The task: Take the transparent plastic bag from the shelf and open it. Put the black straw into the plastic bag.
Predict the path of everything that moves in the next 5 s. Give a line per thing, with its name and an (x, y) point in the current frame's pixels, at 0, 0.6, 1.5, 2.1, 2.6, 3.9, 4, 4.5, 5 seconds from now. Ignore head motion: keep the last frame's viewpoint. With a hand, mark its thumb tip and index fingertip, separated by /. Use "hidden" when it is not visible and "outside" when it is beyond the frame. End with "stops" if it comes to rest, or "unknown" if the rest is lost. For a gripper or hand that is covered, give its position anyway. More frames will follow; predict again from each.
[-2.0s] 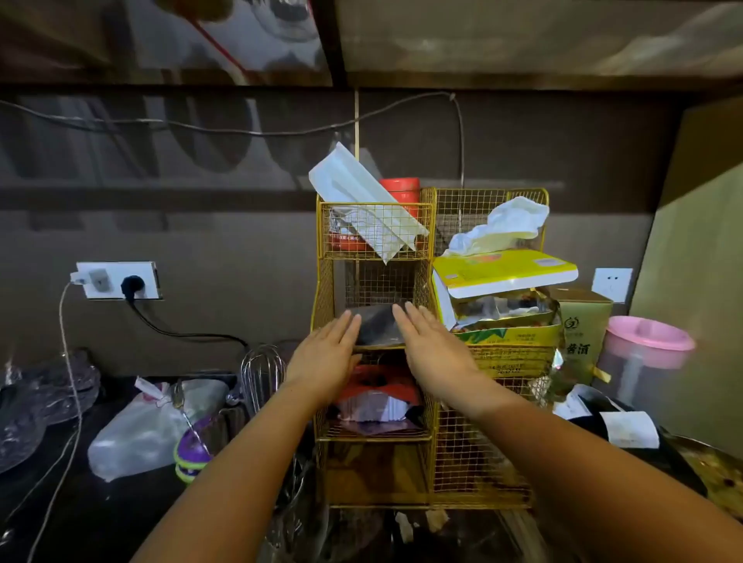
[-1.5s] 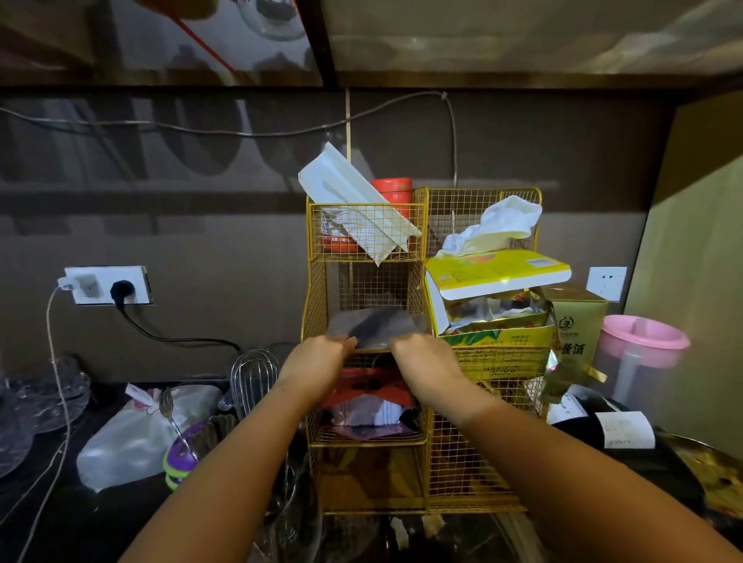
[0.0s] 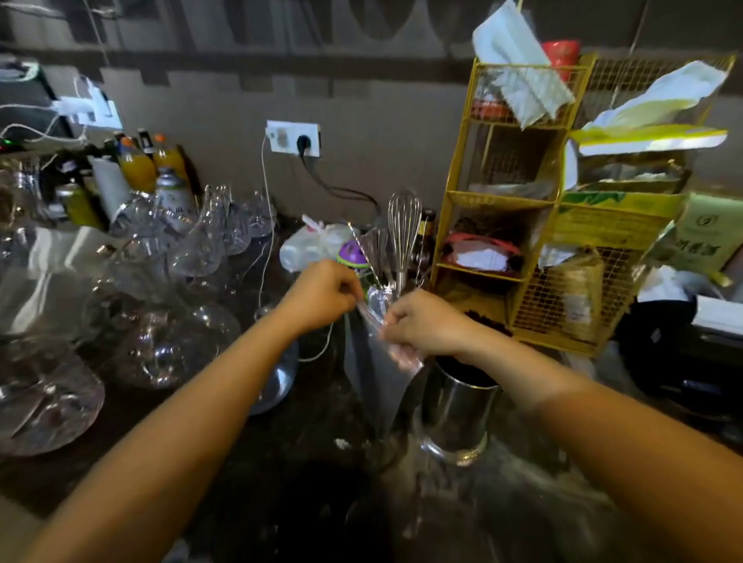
transparent plastic zip bag: (378, 366) (371, 414) (383, 427) (406, 416) (395, 394) (403, 375) (399, 361) (428, 303) (508, 225)
bunch of black straws: (369, 371) (365, 426) (380, 446) (408, 440) (394, 376) (388, 374) (388, 359) (424, 307) (488, 214)
left hand: (345, 298)/(360, 298) (371, 352)/(378, 320) (403, 363)/(410, 402) (404, 367)/(402, 389) (356, 354)/(350, 366) (439, 330)/(460, 327) (423, 335)/(454, 312) (429, 280)/(440, 282) (490, 242)/(505, 223)
right hand: (386, 333)/(393, 351) (371, 381)/(377, 394) (369, 393)/(392, 407) (380, 365)/(394, 386) (432, 354)/(453, 371) (411, 338)/(392, 325) (413, 340)/(382, 305) (447, 291)/(432, 255) (503, 251)/(500, 222)

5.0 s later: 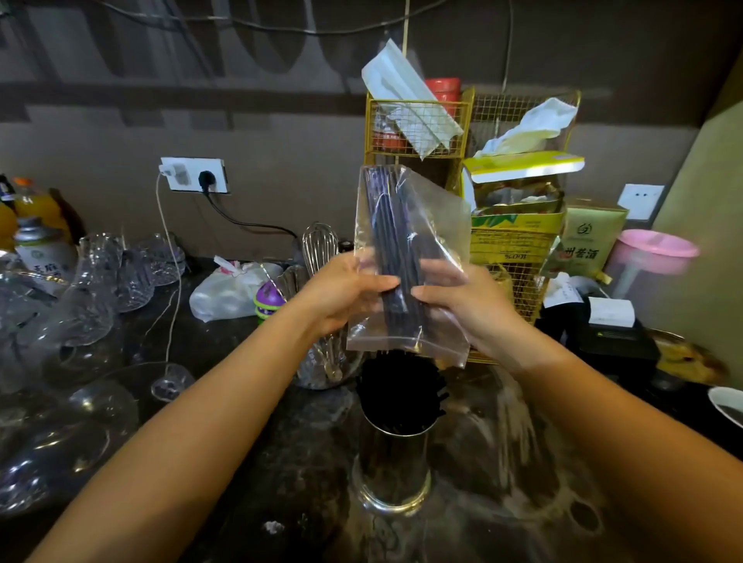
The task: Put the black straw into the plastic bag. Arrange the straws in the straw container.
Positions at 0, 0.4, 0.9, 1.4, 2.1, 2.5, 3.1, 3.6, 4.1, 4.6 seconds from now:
transparent plastic zip bag: (411, 265) (419, 291) (417, 292) (434, 257) (402, 150) (270, 201) (256, 448) (285, 502) (288, 500) (345, 498)
bunch of black straws: (392, 253) (395, 287) (392, 330) (395, 324) (382, 329) stops
left hand: (397, 283)/(409, 262) (393, 317)/(406, 291) (389, 312)/(401, 283) (380, 261)/(395, 259) (347, 180)/(364, 173) (245, 214)/(262, 211) (224, 442)/(226, 445) (264, 522)/(263, 470) (274, 491)/(272, 460) (348, 358)/(355, 341)
right hand: (410, 292)/(402, 264) (410, 322)/(402, 299) (422, 313)/(414, 303) (436, 275)/(427, 269) (411, 186)/(400, 178) (320, 209)/(315, 213) (295, 423)/(306, 413) (306, 522)/(311, 473) (293, 505)/(308, 454) (344, 373)/(335, 333)

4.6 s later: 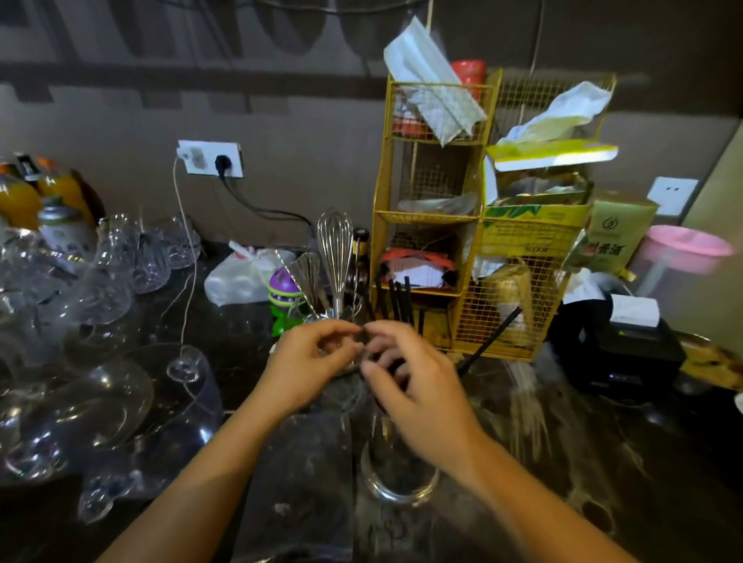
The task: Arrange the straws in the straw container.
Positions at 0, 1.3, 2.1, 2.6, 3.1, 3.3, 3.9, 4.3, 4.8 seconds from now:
bunch of black straws: (401, 304) (453, 306) (493, 233) (447, 212) (465, 284) (472, 277) (460, 344) (446, 375) (431, 365)
left hand: (362, 347)/(369, 330) (457, 298)/(457, 299) (462, 241)/(473, 233) (461, 203)/(474, 202) (479, 297)/(494, 296) (488, 278)/(497, 283) (470, 352)/(464, 356) (463, 368)/(466, 362) (429, 347)/(428, 342)
right hand: (358, 361)/(351, 321) (429, 319)/(430, 325) (554, 211)/(544, 213) (462, 286)/(444, 316) (479, 273)/(508, 217) (487, 255)/(540, 192) (465, 316)/(459, 303) (455, 365)/(452, 360) (445, 344)/(436, 331)

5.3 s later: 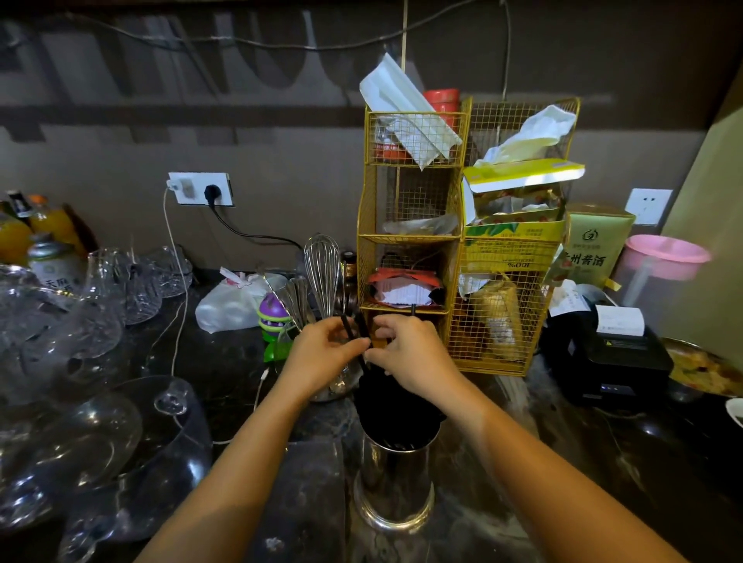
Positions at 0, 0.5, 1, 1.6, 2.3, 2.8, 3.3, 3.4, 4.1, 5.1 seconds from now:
bunch of black straws: (355, 339) (358, 340) (371, 306) (439, 287) (476, 292) (437, 356) (422, 415) (421, 418) (410, 359) (394, 343)
left hand: (370, 340)/(367, 325) (374, 332)/(367, 344) (384, 268)/(380, 280) (419, 328)/(457, 310) (411, 317)/(425, 255) (458, 334)/(465, 286) (431, 385)/(440, 360) (431, 397)/(438, 373) (411, 375)/(409, 347) (407, 330)/(409, 336)
right hand: (361, 346)/(370, 306) (370, 339)/(368, 335) (376, 293)/(375, 282) (437, 240)/(405, 259) (459, 276)/(452, 276) (412, 367)/(405, 370) (412, 397)/(411, 406) (416, 399)/(412, 405) (422, 392)/(421, 355) (387, 351)/(395, 355)

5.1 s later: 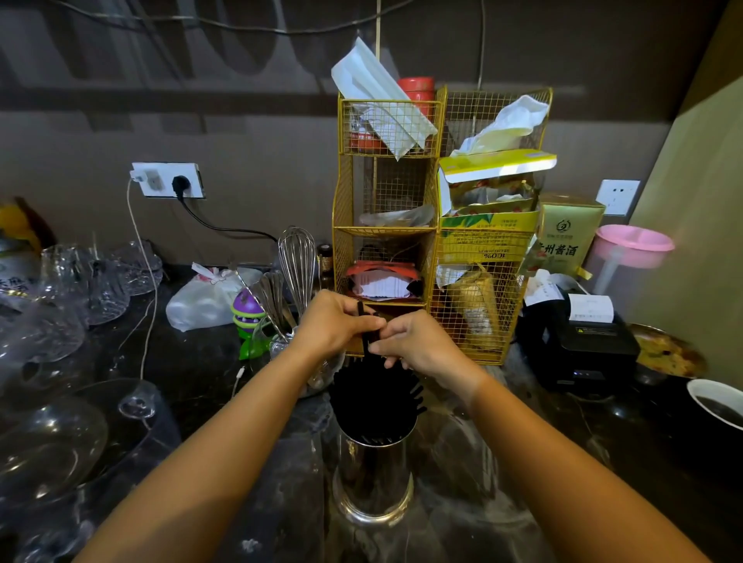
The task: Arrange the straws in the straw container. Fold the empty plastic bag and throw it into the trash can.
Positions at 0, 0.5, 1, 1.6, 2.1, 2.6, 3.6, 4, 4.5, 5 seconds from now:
transparent plastic zip bag: (279, 501) (279, 501) (279, 501) (279, 501) (279, 501) (279, 501) (279, 501) (279, 501) (279, 501) (235, 534)
bunch of black straws: (368, 337) (374, 290) (350, 255) (419, 292) (406, 297) (389, 336) (372, 393) hidden hidden hidden
left hand: (382, 323)/(383, 330) (386, 240)/(390, 239) (301, 211)/(301, 204) (384, 340)/(400, 319) (416, 314)/(426, 300) (394, 369)/(405, 356) (383, 370)/(384, 358) (310, 361)/(305, 308) (198, 551)/(225, 488) outside/(245, 522)
right hand: (363, 345)/(370, 349) (369, 323)/(370, 321) (394, 299)/(393, 308) (443, 263)/(450, 259) (402, 263)/(407, 251) (376, 310)/(375, 301) (378, 378)/(376, 350) (292, 387)/(304, 311) (288, 548)/(278, 472) (320, 547)/(307, 503)

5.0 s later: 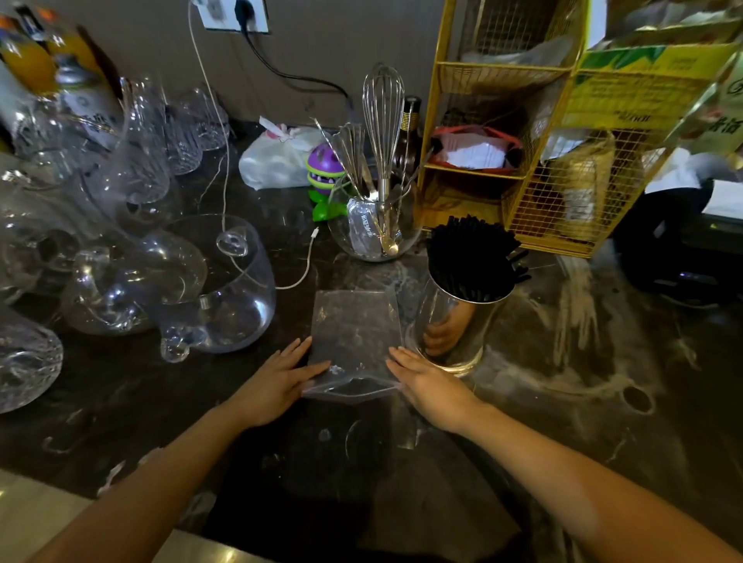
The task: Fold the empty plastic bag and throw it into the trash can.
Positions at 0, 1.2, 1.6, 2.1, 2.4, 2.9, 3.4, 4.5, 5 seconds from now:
transparent plastic zip bag: (353, 345) (359, 377) (364, 360) (375, 339) (382, 333) (376, 342) (387, 357) outside outside
left hand: (313, 382)/(330, 352) (325, 386)/(338, 362) (349, 406)/(369, 365) (350, 376)/(363, 363) (346, 352)/(346, 353) (344, 355)/(346, 349) (340, 364)/(344, 365) outside outside
right hand: (397, 380)/(385, 346) (396, 376)/(393, 368) (370, 409)/(370, 382) (383, 376)/(384, 378) (391, 358)/(392, 364) (393, 364)/(392, 348) (395, 373)/(395, 375) outside outside

